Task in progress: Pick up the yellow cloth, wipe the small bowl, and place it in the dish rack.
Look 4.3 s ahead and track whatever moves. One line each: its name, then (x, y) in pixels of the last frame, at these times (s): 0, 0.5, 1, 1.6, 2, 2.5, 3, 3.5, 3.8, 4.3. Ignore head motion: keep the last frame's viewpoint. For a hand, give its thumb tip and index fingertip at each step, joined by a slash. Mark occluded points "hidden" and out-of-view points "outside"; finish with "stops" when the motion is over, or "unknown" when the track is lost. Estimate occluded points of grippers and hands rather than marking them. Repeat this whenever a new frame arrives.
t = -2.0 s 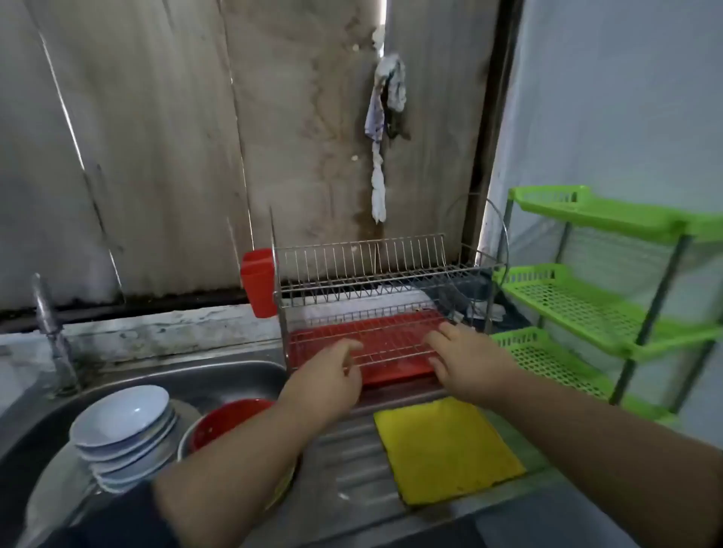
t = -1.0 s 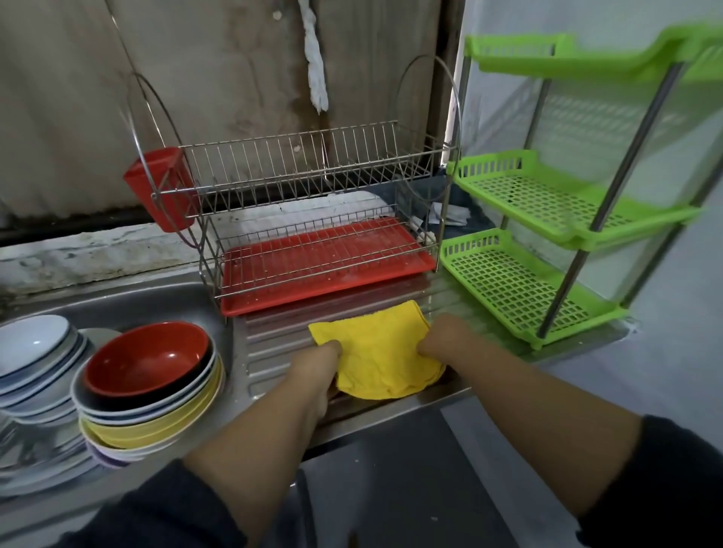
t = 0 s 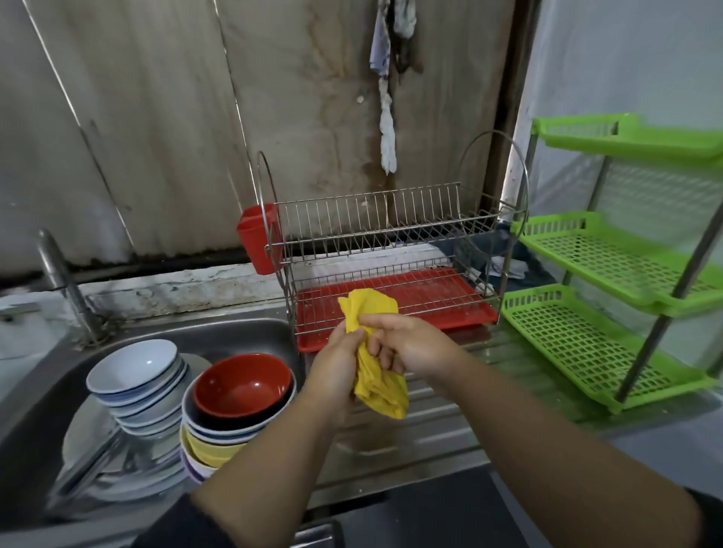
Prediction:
yellow cloth: (372, 354) (302, 359) (161, 329) (135, 343) (141, 307) (150, 318) (135, 291) (143, 290) (150, 299) (152, 304)
small white bowl with blue stripes: (132, 368) (132, 368) (132, 368) (145, 365) (140, 319) (186, 285) (174, 282) (159, 281) (169, 288) (166, 267)
left hand: (363, 328)/(374, 315) (284, 344)/(298, 321) (117, 329)/(136, 321) (100, 377)/(113, 361) (115, 337)/(122, 335) (172, 264)/(182, 274) (156, 242)/(181, 268) (148, 271)/(156, 272) (153, 281)/(171, 286) (163, 273)/(156, 254)
right hand: (385, 338)/(356, 321) (304, 331)/(301, 343) (195, 313)/(182, 320) (180, 336)/(181, 323) (189, 302)/(181, 292) (154, 308)/(157, 295) (170, 307)/(153, 307) (191, 312)/(172, 293) (203, 318)/(181, 310) (162, 331)/(150, 309)

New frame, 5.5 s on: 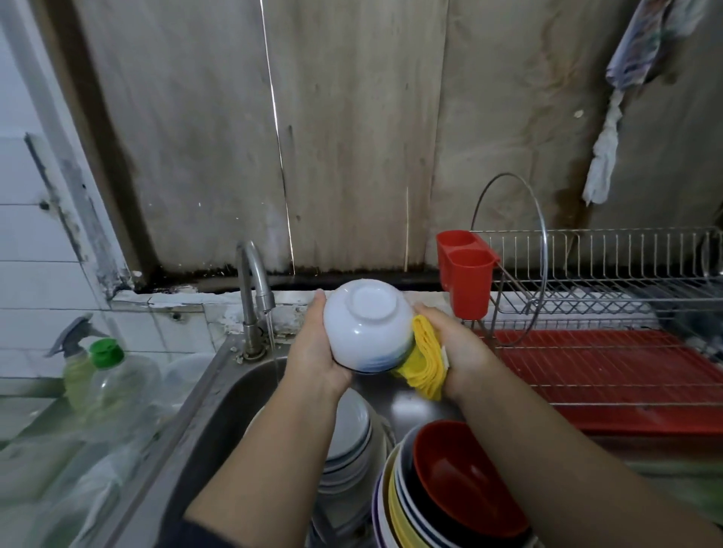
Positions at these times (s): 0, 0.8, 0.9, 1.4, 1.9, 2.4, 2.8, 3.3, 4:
yellow cloth: (425, 357) (413, 312) (368, 332) (415, 323) (398, 333) (409, 328) (401, 336) (398, 385) (476, 405)
small white bowl with blue stripes: (368, 325) (346, 322) (350, 317) (369, 328) (368, 290) (391, 279) (394, 274) (419, 311) (567, 373)
left hand: (326, 288)/(358, 294) (309, 267)/(331, 293) (325, 272)/(351, 288) (322, 258)/(347, 290) (308, 253)/(339, 273) (367, 325)/(377, 330) (359, 315)/(330, 291) (364, 345)/(398, 336) (464, 377)/(484, 372)
right hand: (409, 304)/(385, 314) (398, 266)/(386, 278) (356, 272)/(349, 266) (366, 258)/(352, 286) (397, 281)/(367, 283) (439, 265)/(387, 278) (401, 253)/(402, 266) (424, 311)/(439, 309) (572, 420)/(583, 335)

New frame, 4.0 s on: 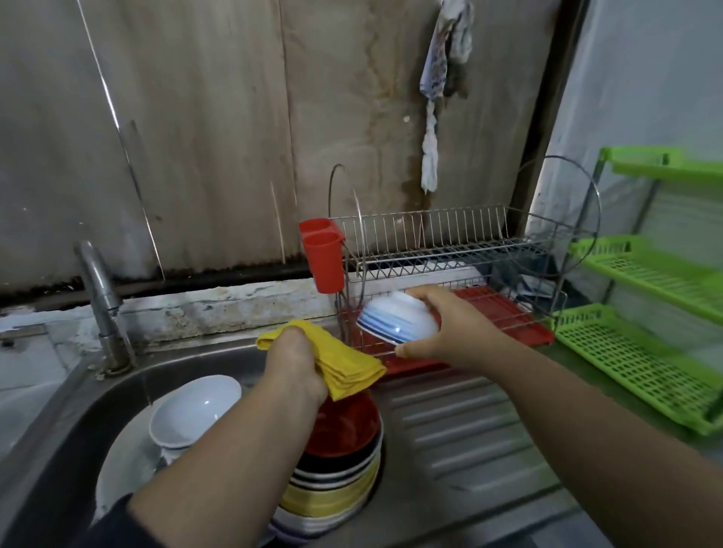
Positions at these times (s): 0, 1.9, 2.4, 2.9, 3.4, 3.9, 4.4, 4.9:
yellow cloth: (328, 357) (291, 352) (251, 348) (257, 373) (244, 352) (218, 348) (230, 310) (239, 305)
small white bowl with blue stripes: (398, 320) (379, 318) stops
small white bowl with blue stripes: (195, 411) (195, 411) (195, 411) (200, 413) (201, 359) (225, 341) (224, 298) (233, 265)
left hand: (314, 335)/(334, 331) (269, 346)/(267, 347) (184, 370)/(175, 378) (158, 424)/(169, 403) (177, 338)/(190, 360) (201, 296)/(226, 317) (200, 289)/(213, 286) (220, 263)/(216, 248)
right hand: (392, 350)/(400, 286) (316, 327)/(314, 316) (254, 335)/(251, 340) (257, 346)/(261, 345) (229, 327)/(231, 307) (204, 339)/(200, 334) (268, 325)/(218, 305) (239, 336)/(219, 320)

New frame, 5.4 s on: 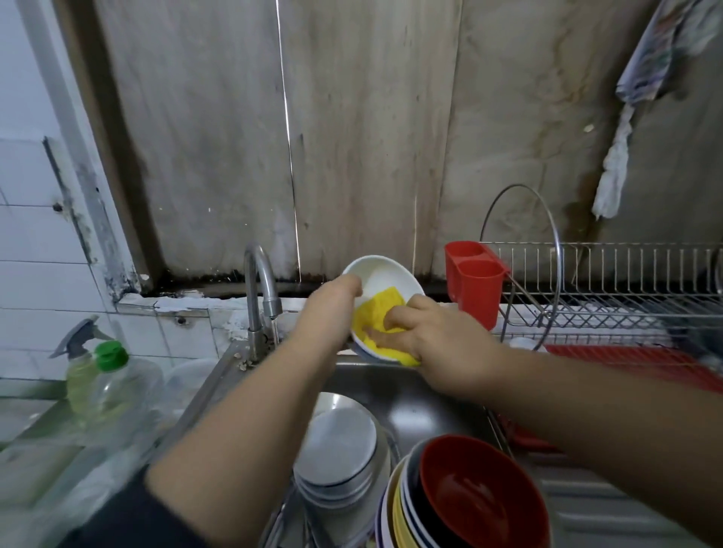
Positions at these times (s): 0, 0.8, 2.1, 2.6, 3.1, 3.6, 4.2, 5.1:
yellow cloth: (381, 322) (427, 323) (391, 344) (406, 348) (395, 367) (411, 385) (568, 438) (628, 438)
small white bowl with blue stripes: (382, 305) (357, 330) (356, 356) (352, 327) (370, 315) (375, 321) (539, 335) (701, 394)
left hand: (362, 287)/(374, 293) (323, 285)/(342, 296) (336, 274)/(352, 311) (312, 256)/(334, 283) (340, 319)/(368, 325) (377, 367)/(373, 375) (518, 392)/(538, 379) (614, 409)/(585, 398)
right hand: (408, 357)/(370, 335) (398, 315)/(397, 313) (366, 278)/(356, 299) (384, 297)/(349, 300) (390, 312)/(348, 309) (435, 281)/(362, 314) (605, 357)/(518, 325) (721, 453)/outside

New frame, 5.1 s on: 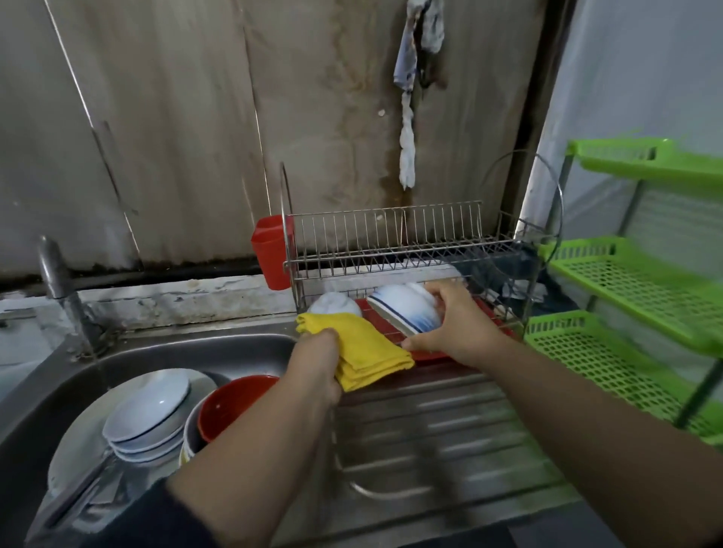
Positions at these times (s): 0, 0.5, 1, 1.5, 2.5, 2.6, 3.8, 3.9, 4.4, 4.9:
yellow cloth: (357, 349) (360, 336) (360, 334) (362, 343) (194, 380) (187, 381) (173, 369) (160, 365) (134, 360) (142, 319)
small white bowl with blue stripes: (404, 310) (392, 306) (386, 313) (393, 312) stops
small white bowl with blue stripes: (147, 409) (147, 409) (147, 409) (147, 409) (147, 409) (145, 406) (131, 362) (129, 357) (129, 337) (107, 316)
left hand: (339, 329)/(338, 327) (338, 314)/(336, 310) (335, 315)/(342, 316) (333, 319)/(341, 318) (130, 409)/(110, 408) (139, 425)/(130, 421) (127, 334)/(152, 349) (122, 325)/(156, 346) (119, 293)/(154, 317) (113, 287)/(124, 290)
right hand: (398, 345)/(418, 287) (399, 332)/(395, 281) (405, 330)/(387, 295) (370, 310)/(362, 334) (189, 367)/(205, 360) (181, 374)/(203, 363) (166, 349)/(186, 328) (150, 346)/(171, 324) (114, 341)/(111, 332) (182, 348)/(144, 321)

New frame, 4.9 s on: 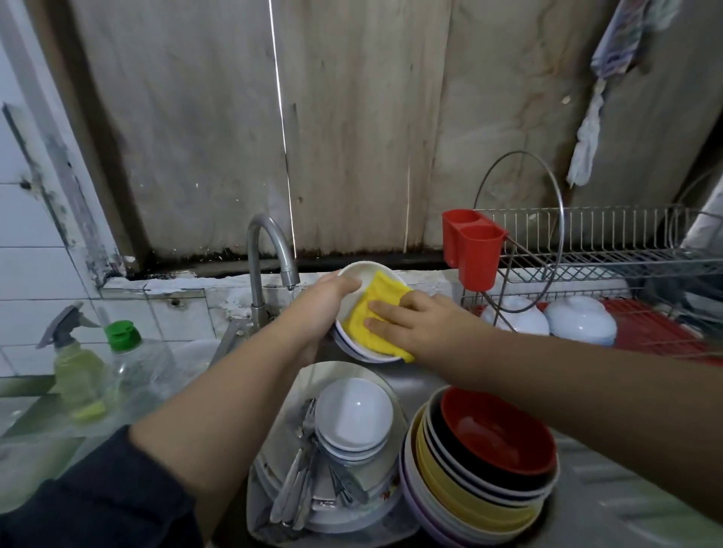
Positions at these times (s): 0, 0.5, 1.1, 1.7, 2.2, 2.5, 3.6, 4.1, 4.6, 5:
yellow cloth: (375, 314) (384, 310) (386, 304) (423, 357) (428, 335) (412, 345) (423, 345) (432, 352) (442, 360) (451, 367)
small white bowl with blue stripes: (368, 311) (379, 285) (382, 287) (389, 299) (353, 332) (352, 348) (373, 348) (386, 296) (408, 299) (420, 294)
left hand: (358, 279)/(369, 283) (363, 280)/(365, 276) (363, 271)/(372, 271) (321, 285)/(360, 302) (312, 290)/(334, 296) (319, 296)/(328, 307) (329, 284)/(354, 309) (333, 254)/(362, 272) (413, 327)/(409, 349) (428, 335)/(422, 338)
right hand: (420, 350)/(377, 316) (389, 357)/(368, 324) (408, 356)/(382, 328) (397, 325)/(391, 308) (404, 313)/(406, 312) (398, 337)/(385, 338) (381, 275)/(377, 295) unknown

